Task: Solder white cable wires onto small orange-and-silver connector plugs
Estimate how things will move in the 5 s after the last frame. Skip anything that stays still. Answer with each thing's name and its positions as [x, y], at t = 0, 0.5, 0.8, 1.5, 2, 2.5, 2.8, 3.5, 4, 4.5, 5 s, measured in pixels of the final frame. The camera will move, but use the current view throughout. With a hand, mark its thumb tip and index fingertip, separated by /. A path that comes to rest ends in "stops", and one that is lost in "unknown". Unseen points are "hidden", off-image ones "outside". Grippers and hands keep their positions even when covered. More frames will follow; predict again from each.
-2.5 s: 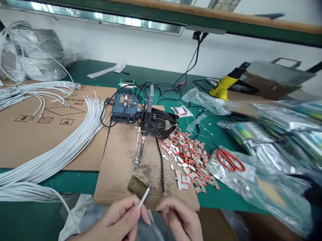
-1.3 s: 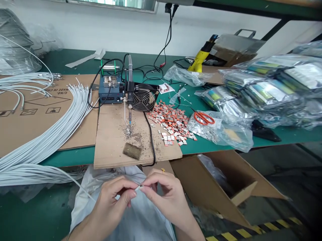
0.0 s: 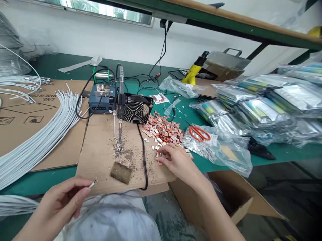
white cable: [91, 185] [84, 199] [89, 190] [91, 183] stops
orange-and-silver connector plug: [159, 159] [137, 152] [123, 145] stops
left hand: [91, 189]/[91, 186] [116, 148]/[116, 150] [118, 147]/[119, 149] [118, 146]/[121, 148] [118, 147]/[122, 149] [117, 147]/[122, 148] [118, 146]/[122, 147] [118, 146]/[122, 147] [118, 147]/[121, 149] stops
right hand: [158, 156]/[158, 154] [138, 153]/[135, 153] [120, 147]/[122, 145] [122, 144]/[122, 144] stops

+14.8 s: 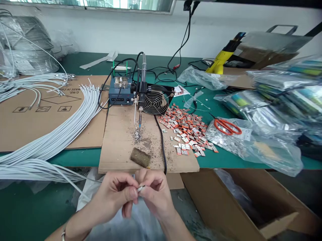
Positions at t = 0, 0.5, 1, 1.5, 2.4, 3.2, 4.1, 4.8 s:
white cable: [80, 192] [81, 194] [76, 195] [76, 190] [83, 187] [88, 184] [80, 169] [107, 163]
orange-and-silver connector plug: hidden hidden hidden hidden hidden hidden [178, 149] [144, 132]
left hand: [143, 187]/[135, 200] [140, 183]/[136, 196] [132, 181]/[132, 198] [134, 188]/[129, 205] [132, 183]/[137, 184] [137, 184]/[138, 191] [127, 161]/[128, 162] [136, 133]/[138, 135]
right hand: [141, 189]/[143, 191] [139, 185]/[144, 191] [148, 172]/[150, 178] [132, 192]/[137, 201] [136, 178]/[138, 187] [139, 181]/[142, 185] [179, 152]/[179, 150] [142, 132]/[142, 132]

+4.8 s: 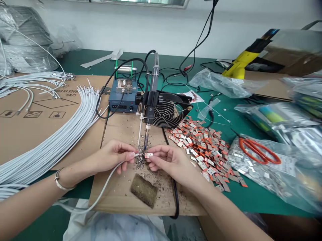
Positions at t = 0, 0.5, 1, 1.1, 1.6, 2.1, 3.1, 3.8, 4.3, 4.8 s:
white cable: [97, 201] [102, 194] [104, 191] [104, 191] [104, 192] [103, 192] [104, 193] [104, 193] [101, 195] [100, 196]
left hand: [138, 156]/[140, 156] [139, 156]/[140, 163] [142, 156]/[142, 162] [142, 155]/[142, 162] [142, 156]/[142, 161] [142, 155]/[142, 161] [140, 155]/[140, 161] [141, 155]/[139, 161] [140, 156]/[141, 162] [141, 156]/[143, 161]

